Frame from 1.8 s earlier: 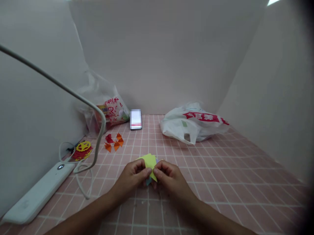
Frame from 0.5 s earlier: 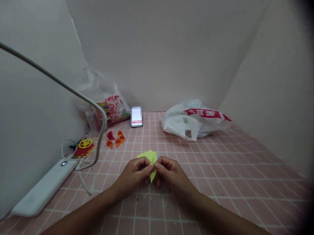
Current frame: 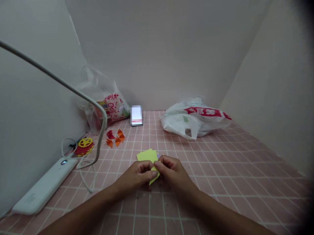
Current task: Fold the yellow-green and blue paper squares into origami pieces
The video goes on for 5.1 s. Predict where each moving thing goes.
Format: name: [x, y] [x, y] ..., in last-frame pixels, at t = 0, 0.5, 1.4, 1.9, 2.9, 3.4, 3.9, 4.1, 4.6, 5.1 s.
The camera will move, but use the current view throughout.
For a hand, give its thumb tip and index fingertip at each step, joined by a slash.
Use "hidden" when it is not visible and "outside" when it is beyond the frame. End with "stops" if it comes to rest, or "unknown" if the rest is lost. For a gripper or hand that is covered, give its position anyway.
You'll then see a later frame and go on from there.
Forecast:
yellow-green folded origami paper: [155, 175] [157, 165] [155, 165] [156, 162] [153, 162] [152, 163] [153, 165] [154, 165] [154, 166] [152, 169]
left hand: [160, 173]/[155, 178] [159, 168]/[150, 175] [158, 166]/[151, 172] [154, 161]/[148, 170] [150, 161]/[150, 166] [148, 163]/[151, 165] [150, 165]/[152, 167] [150, 165]/[151, 168] [150, 166]/[151, 170] [148, 166]/[149, 171]
right hand: [153, 162]/[160, 172] [159, 155]/[163, 167] [157, 156]/[160, 168] [160, 154]/[164, 167] [154, 162]/[155, 163] [155, 163]/[154, 163] [156, 165]/[153, 166] [155, 165]/[153, 167] [154, 165]/[153, 168] [153, 166]/[153, 172]

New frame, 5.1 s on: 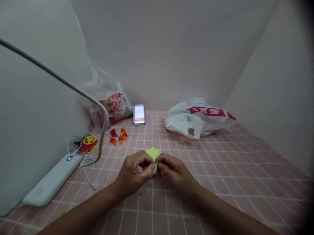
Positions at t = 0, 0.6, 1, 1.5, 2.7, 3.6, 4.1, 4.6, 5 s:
yellow-green folded origami paper: [156, 167] [157, 166] [156, 167] [157, 164] [155, 163] [156, 160] [153, 164] stops
left hand: [151, 164]/[153, 169] [153, 163]/[155, 168] [153, 163]/[154, 168] [158, 162]/[155, 165] [156, 159]/[152, 163] [155, 162]/[156, 165] [156, 163]/[157, 160] [156, 169]/[154, 158] [154, 166]/[155, 159]
right hand: [156, 164]/[156, 170] [157, 162]/[157, 168] [156, 163]/[157, 169] [157, 161]/[157, 167] [155, 164]/[159, 169] [161, 161]/[158, 167] [162, 171]/[155, 175] stops

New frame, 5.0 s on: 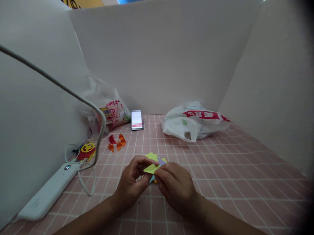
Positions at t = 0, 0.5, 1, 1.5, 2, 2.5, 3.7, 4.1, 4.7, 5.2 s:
left hand: [151, 172]/[152, 164] [149, 171]/[150, 173] [148, 173]/[151, 174] [148, 174]/[152, 175] [152, 172]/[154, 174] [155, 170]/[151, 174] [156, 170]/[153, 172] [154, 167]/[154, 171] [149, 161]/[153, 168] [152, 165]/[155, 163]
right hand: [159, 175]/[153, 179] [159, 175]/[153, 176] [157, 175]/[151, 165] [159, 173]/[154, 172] [158, 173]/[156, 171] [157, 170]/[157, 174] [157, 169]/[157, 174] [158, 169]/[158, 168] [157, 168]/[160, 162] [156, 167]/[159, 162]

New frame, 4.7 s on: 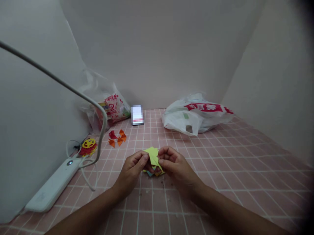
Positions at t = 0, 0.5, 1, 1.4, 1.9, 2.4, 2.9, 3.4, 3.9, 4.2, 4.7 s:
left hand: [149, 155]/[154, 162] [153, 159]/[155, 157] [153, 160]/[156, 156] [155, 161]/[153, 158] [156, 162]/[154, 165] [151, 158]/[149, 159] [153, 161]/[151, 162] [153, 161]/[152, 164] [154, 163]/[152, 166] [151, 158]/[150, 161] [153, 160]/[152, 164]
right hand: [157, 162]/[161, 156] [157, 161]/[160, 156] [156, 162]/[160, 157] [156, 161]/[160, 158] [158, 163]/[158, 164] [152, 162]/[156, 165] [155, 161]/[158, 164] [154, 162]/[158, 163] [155, 162]/[159, 166] [156, 159]/[160, 163] [155, 162]/[158, 167]

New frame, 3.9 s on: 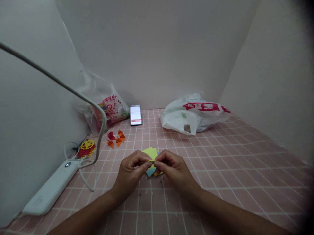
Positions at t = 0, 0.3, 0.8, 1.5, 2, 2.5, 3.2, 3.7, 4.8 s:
left hand: [152, 162]/[151, 166] [150, 158]/[148, 161] [151, 160]/[150, 164] [152, 160]/[150, 163] [153, 160]/[149, 166] [149, 155]/[150, 163] [151, 157]/[147, 164] [151, 158]/[147, 166] [154, 162]/[150, 167]

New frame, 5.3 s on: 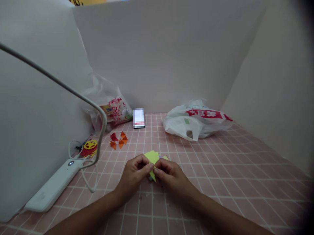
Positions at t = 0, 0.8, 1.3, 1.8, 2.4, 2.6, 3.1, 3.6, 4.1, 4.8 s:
yellow-green folded origami paper: [153, 173] [156, 169] [156, 162] [157, 162] [156, 163] [155, 162] [155, 160] [153, 159] [153, 161] [155, 164]
left hand: [154, 165]/[150, 171] [159, 172]/[152, 176] [152, 163]/[150, 168] [152, 162]/[151, 166] [155, 164]/[151, 171] [155, 163]/[151, 169] [155, 164]/[153, 167] [155, 164]/[151, 166] [153, 164]/[154, 167] [155, 167]/[156, 172]
right hand: [152, 169]/[156, 176] [155, 166]/[159, 169] [160, 162]/[161, 164] [159, 162]/[162, 163] [155, 164]/[158, 167] [157, 161]/[159, 165] [158, 161]/[160, 163] [160, 164]/[158, 161] [158, 165]/[155, 168] [157, 165]/[158, 166]

